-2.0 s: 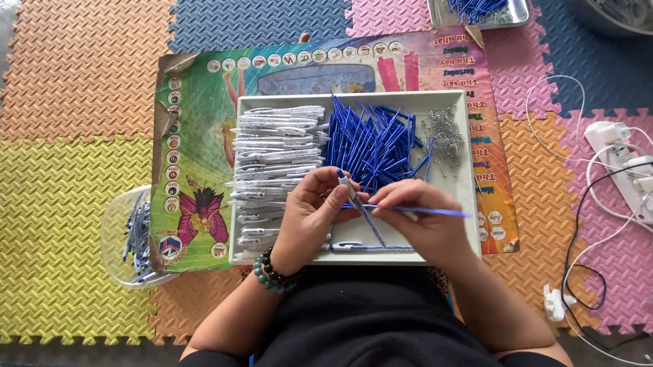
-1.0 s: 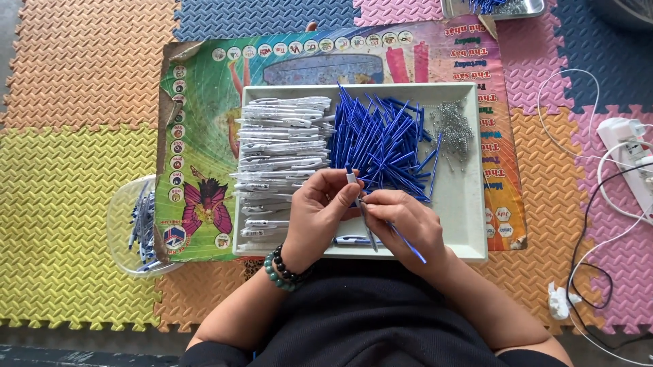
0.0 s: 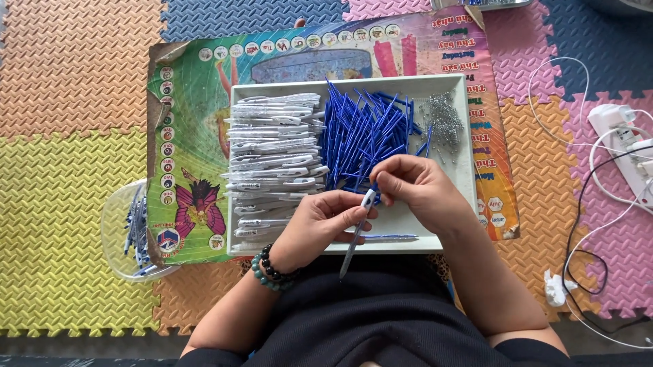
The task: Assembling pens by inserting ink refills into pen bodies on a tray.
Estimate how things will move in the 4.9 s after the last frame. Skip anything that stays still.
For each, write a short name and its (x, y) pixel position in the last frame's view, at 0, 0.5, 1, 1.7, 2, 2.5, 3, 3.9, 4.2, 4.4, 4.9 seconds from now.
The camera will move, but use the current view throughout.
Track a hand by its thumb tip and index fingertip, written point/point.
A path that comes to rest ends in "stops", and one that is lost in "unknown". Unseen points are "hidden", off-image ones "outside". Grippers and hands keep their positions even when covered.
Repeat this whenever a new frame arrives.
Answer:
white and clear pen: (357, 233) (344, 239) (331, 234) (329, 256) (283, 160) (286, 158) hidden hidden hidden hidden hidden
white and clear pen: (380, 238) (380, 238) (380, 238) (380, 238) (380, 238) (380, 238) (374, 236) (352, 209) (353, 209) (353, 210) (350, 214)
blue ink refill: hidden hidden hidden (384, 176) (483, 130) (497, 120) (510, 125) (407, 193) (405, 202) (404, 205) (401, 216)
left hand: (366, 213)/(372, 202) (352, 205)/(361, 193) (344, 197)/(356, 197) (341, 208)/(350, 203) (254, 157)/(247, 145) (259, 156)/(254, 151) (338, 232)/(336, 238) (339, 180)/(347, 155) stops
right hand: (378, 173)/(372, 172) (381, 165)/(377, 155) (365, 184)/(355, 179) (392, 164)/(378, 169) (474, 126)/(463, 128) (482, 117)/(476, 116) (494, 119)/(484, 120) (365, 197)/(375, 190) (361, 199)/(371, 196) (360, 202)/(370, 200) (359, 204)/(364, 200)

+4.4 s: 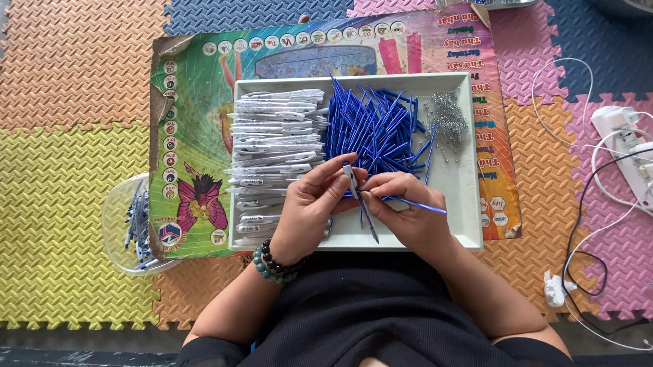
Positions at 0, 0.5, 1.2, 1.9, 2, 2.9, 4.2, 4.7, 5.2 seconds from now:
white and clear pen: (360, 202) (358, 207) (360, 206) (359, 207) (359, 206) (356, 203) (354, 235) (366, 228) (343, 237)
blue ink refill: (407, 202) (404, 213) (411, 189) (409, 193) (408, 193) (399, 213) hidden hidden hidden
left hand: (346, 179)/(353, 152) (345, 176)/(352, 152) (352, 182)/(355, 152) (353, 182)/(355, 154) (354, 183)/(354, 154) (351, 181)/(348, 150) (356, 200)/(366, 184) (364, 193)/(373, 183) (356, 201)/(369, 190)
right hand: (362, 198)/(373, 196) (361, 200)/(367, 195) (368, 194)/(380, 189) (366, 195)/(376, 191) (364, 195)/(375, 190) (362, 197)/(362, 190) (394, 151)/(394, 143) (380, 170)/(364, 175) (391, 158)/(371, 167)

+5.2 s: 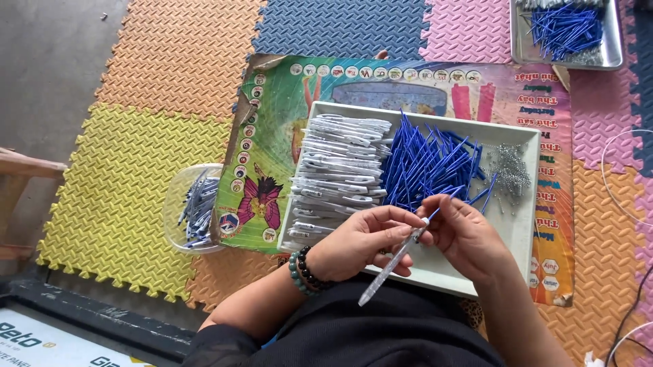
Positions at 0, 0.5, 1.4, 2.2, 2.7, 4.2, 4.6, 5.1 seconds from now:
white and clear pen: (393, 263) (368, 259) (369, 244) hidden hidden hidden (342, 168) (342, 168)
bunch of white and blue pens: hidden hidden hidden hidden hidden (216, 213) (215, 194) (161, 193)
blue ink refill: (441, 207) (435, 206) (415, 228) (547, 174) (540, 191) hidden (601, 216) (579, 198)
left hand: (408, 232)/(421, 224) (387, 230)/(401, 224) (385, 224)/(394, 224) (331, 171)/(353, 165) (375, 206)/(380, 200) (230, 221)/(211, 200) (235, 212)/(221, 200) (172, 183)/(175, 189)
right hand: (445, 198)/(423, 202) (451, 192)/(430, 200) (419, 213)/(395, 212) (526, 166)/(531, 155) (515, 183)/(519, 175) (589, 197)/(586, 210) (577, 198)/(578, 202) (559, 188)/(559, 191)

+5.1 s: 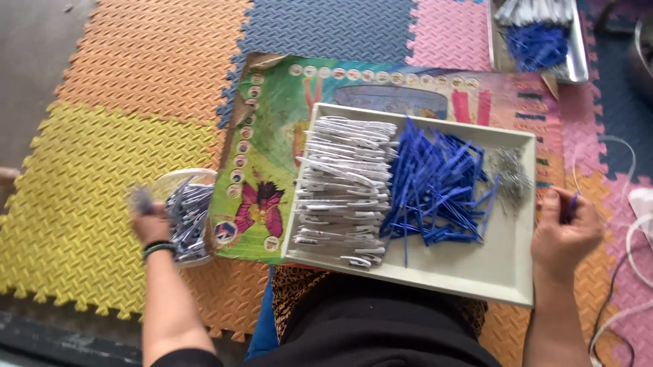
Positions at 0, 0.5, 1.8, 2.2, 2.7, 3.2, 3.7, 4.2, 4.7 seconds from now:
white and clear pen: hidden hidden (456, 287) (451, 290) (474, 290) (434, 259) (448, 249) stops
bunch of white and blue pens: (143, 202) (404, 265) (491, 246) (485, 257) stops
blue ink refill: (572, 204) (613, 234) hidden (493, 275) (526, 256) (585, 262) (536, 245) (501, 248) (497, 257)
left hand: (155, 191)/(157, 197) (376, 244)/(381, 230) (434, 242)/(443, 226) (411, 267)/(429, 267) (446, 287)/(449, 280) (417, 239)/(418, 217) (448, 231)/(447, 199) (450, 251)/(445, 211) (452, 253)/(442, 213)
right hand: (553, 194)/(554, 197) (594, 217)/(596, 217) (493, 266)/(499, 256) (489, 279)/(493, 270) (524, 267)/(513, 246) (580, 259)/(550, 264) (504, 246)/(514, 242) (455, 244)/(468, 241) (450, 245)/(465, 247)

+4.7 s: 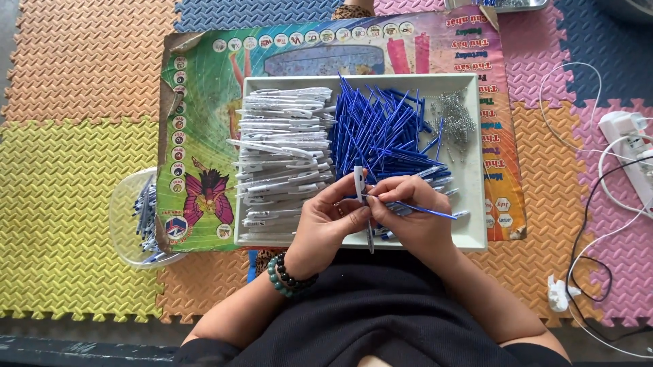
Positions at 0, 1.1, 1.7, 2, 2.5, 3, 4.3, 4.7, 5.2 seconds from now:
white and clear pen: (365, 208) (367, 217) (353, 216) (356, 218) (360, 226) (349, 230) hidden hidden hidden
blue ink refill: (413, 207) (418, 159) (425, 130) (417, 149) (423, 145) (422, 145) (483, 140) (434, 164) (427, 203)
left hand: (374, 210)/(364, 171) (376, 219)/(375, 182) (362, 214)/(363, 178) (363, 216)/(366, 181) (363, 217)/(361, 173) (353, 207)/(364, 201) (278, 189)/(282, 179) (289, 179)/(292, 162) (313, 181)/(293, 141)
right hand: (368, 202)/(382, 202) (372, 161)/(376, 172) (384, 125)/(390, 127) (369, 153)/(373, 164) (377, 145)/(373, 150) (381, 140)/(379, 148) (456, 118)/(458, 119) (406, 137)/(406, 137) (401, 187)/(400, 179)

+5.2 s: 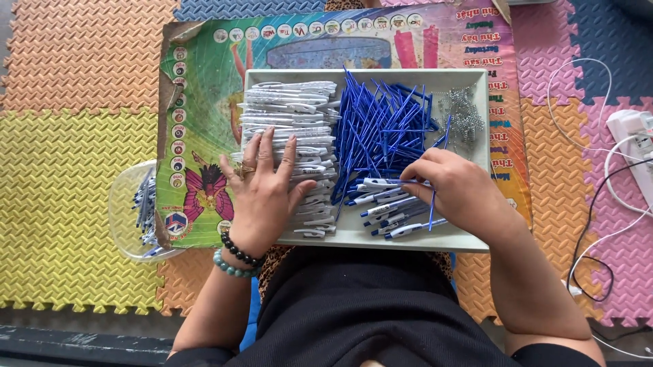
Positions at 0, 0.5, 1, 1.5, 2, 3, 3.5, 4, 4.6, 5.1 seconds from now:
white and clear pen: (396, 183) (347, 188) (361, 212) (364, 232) (369, 220) (370, 213) (362, 216) (369, 222) (360, 234) (362, 249)
blue ink refill: (433, 204) (390, 225) (448, 156) (421, 202) (423, 209) (413, 231) hidden hidden (458, 172) (458, 172)
left hand: (316, 179)/(295, 138) (351, 191)/(357, 174) (361, 199)/(369, 178) (366, 229)/(369, 193) (370, 218)/(371, 183) (370, 213)/(367, 177) (365, 215)/(364, 180) (371, 226)/(378, 189) (360, 222)/(366, 183) (363, 226)/(373, 206)
right hand: (405, 187)/(405, 178) (375, 207)/(362, 197) (404, 179)/(396, 183) (388, 218)/(390, 207) (377, 208)/(389, 204) (369, 209)/(374, 208) (392, 166)/(397, 129) (387, 167)/(383, 178) (397, 149)/(391, 136) (378, 182)/(359, 189)

